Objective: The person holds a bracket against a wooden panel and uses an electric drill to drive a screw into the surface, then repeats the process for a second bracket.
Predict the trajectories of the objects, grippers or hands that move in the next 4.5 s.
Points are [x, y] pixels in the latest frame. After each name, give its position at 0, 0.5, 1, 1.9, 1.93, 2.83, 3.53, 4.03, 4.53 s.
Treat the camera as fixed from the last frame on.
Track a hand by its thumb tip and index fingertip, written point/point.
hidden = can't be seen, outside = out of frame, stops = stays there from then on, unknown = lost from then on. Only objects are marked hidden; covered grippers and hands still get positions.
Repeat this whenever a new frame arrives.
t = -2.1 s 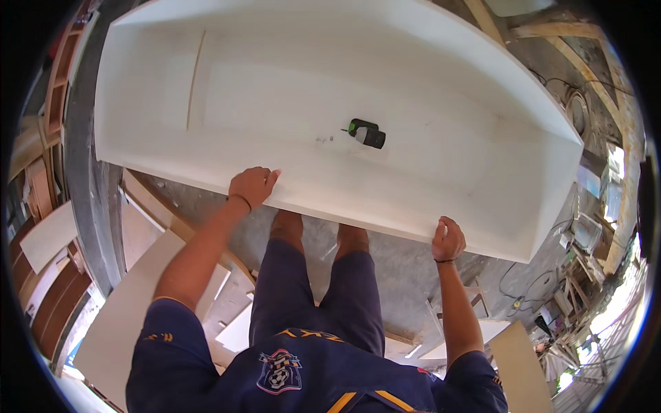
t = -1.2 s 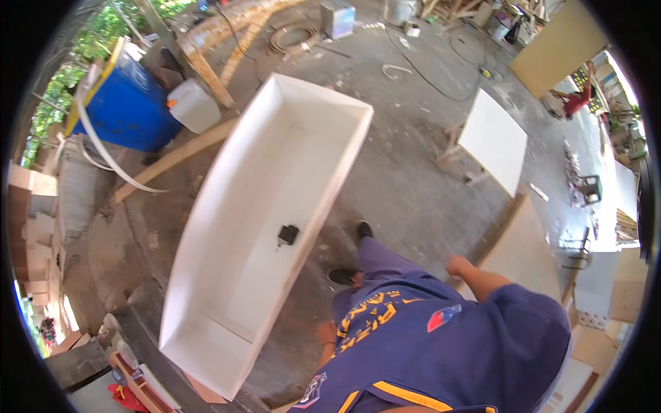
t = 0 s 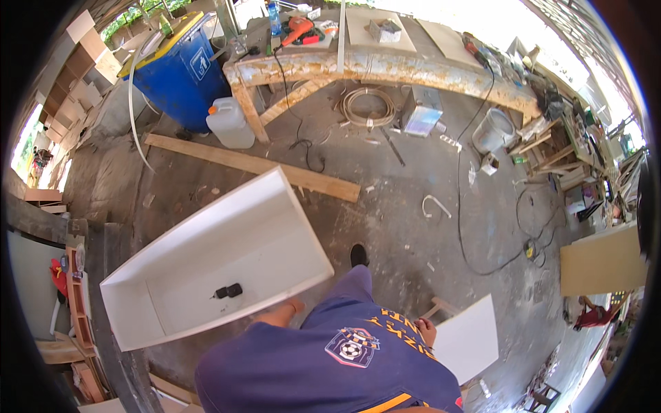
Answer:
left hand: [306, 303]/[300, 298] [324, 254]/[318, 254] [369, 236]/[366, 243] [385, 221]/[386, 229] [386, 221]/[387, 228] [393, 194]/[392, 202] [395, 202]/[394, 210] [397, 226]/[399, 233] [394, 225]/[397, 232]
right hand: [422, 319]/[420, 316] [436, 139]/[433, 138] [397, 29]/[393, 29] [386, 42]/[380, 41] [386, 42]/[380, 41] [381, 45]/[377, 46] [378, 47]/[377, 47] [379, 41]/[378, 42] [380, 32]/[380, 33]

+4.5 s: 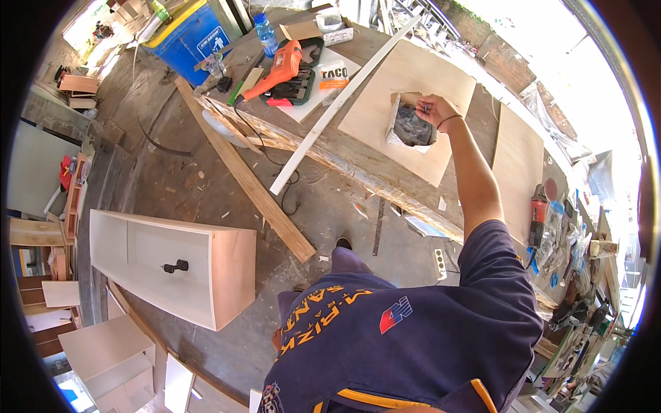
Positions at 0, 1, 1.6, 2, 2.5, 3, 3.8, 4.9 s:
few small silver screws: [424, 107] [399, 105] [268, 295] [223, 346] [177, 339] [150, 327] [159, 275] [168, 265]
left hand: [287, 327]/[289, 330] [288, 336]/[291, 338] [297, 351]/[300, 349] [279, 374]/[283, 370] [260, 385]/[265, 385] [215, 376]/[213, 373] [123, 291]/[122, 288] [123, 280]/[123, 276]
right hand: [423, 96]/[421, 97] [404, 99]/[389, 91] [261, 288]/[255, 286] [216, 343]/[216, 345] [170, 335]/[171, 335] [147, 324]/[146, 321] [157, 276]/[159, 274] [168, 266]/[168, 265]

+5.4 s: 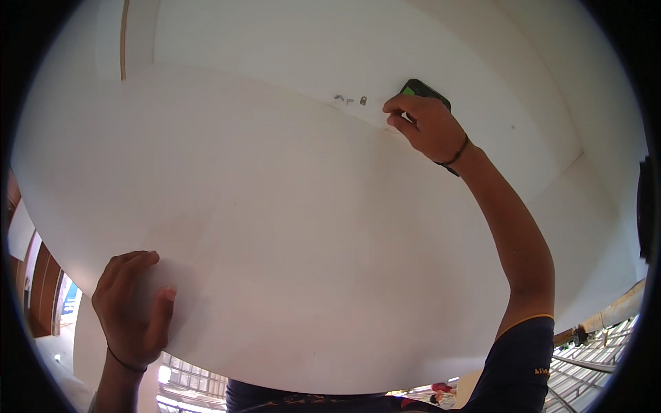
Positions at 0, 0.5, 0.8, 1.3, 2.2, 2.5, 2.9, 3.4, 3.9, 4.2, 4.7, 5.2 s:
small metal bracket: hidden hidden hidden [374, 113] [355, 114] [359, 112] [354, 113] [347, 113] [344, 119] [343, 121] stops
left hand: [167, 290]/[152, 257] [351, 101]/[352, 95] [356, 107]/[360, 101] [365, 110]/[365, 109] [350, 110]/[349, 110] [354, 117]/[353, 117] [353, 112]/[351, 115] [343, 111]/[338, 112] [338, 118]/[339, 120] [336, 118]/[341, 122] [324, 122]/[336, 123] [325, 122]/[333, 124]
right hand: [393, 117]/[390, 111] [394, 116]/[394, 109] [426, 94]/[433, 80] [452, 139]/[453, 134] [360, 121]/[358, 117] [361, 114]/[361, 114] [356, 115]/[355, 114] [353, 117]/[351, 110] [347, 120]/[347, 115] [345, 124]/[347, 122] [351, 124]/[345, 122] [351, 122]/[346, 118]

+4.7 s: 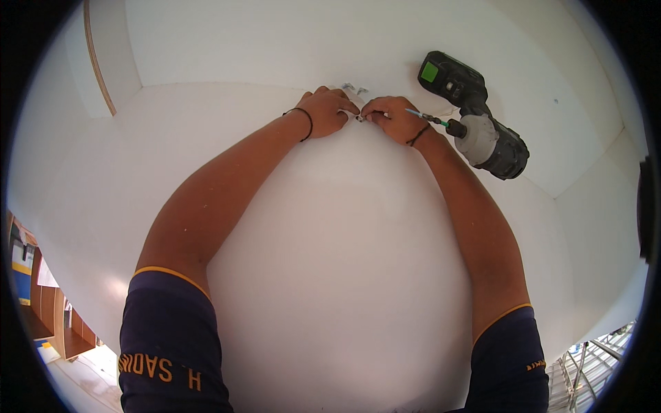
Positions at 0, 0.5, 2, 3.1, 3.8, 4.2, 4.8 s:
right hand: [371, 115]/[363, 113] [370, 112]/[364, 108] [370, 109]/[365, 108] [365, 110]/[362, 108] [365, 109]/[363, 107] [366, 105]/[364, 100] [487, 145]/[495, 120]

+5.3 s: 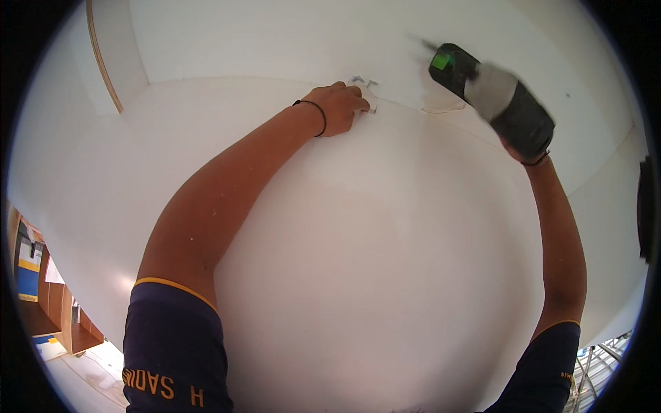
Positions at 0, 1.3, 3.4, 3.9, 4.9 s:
black and green cordless drill: [496, 98] [451, 72] [442, 75] stops
silver screw: [414, 38] [374, 104] [366, 111] stops
right hand: [484, 109]/[486, 81] [432, 81]/[429, 76] [421, 84]/[422, 84] stops

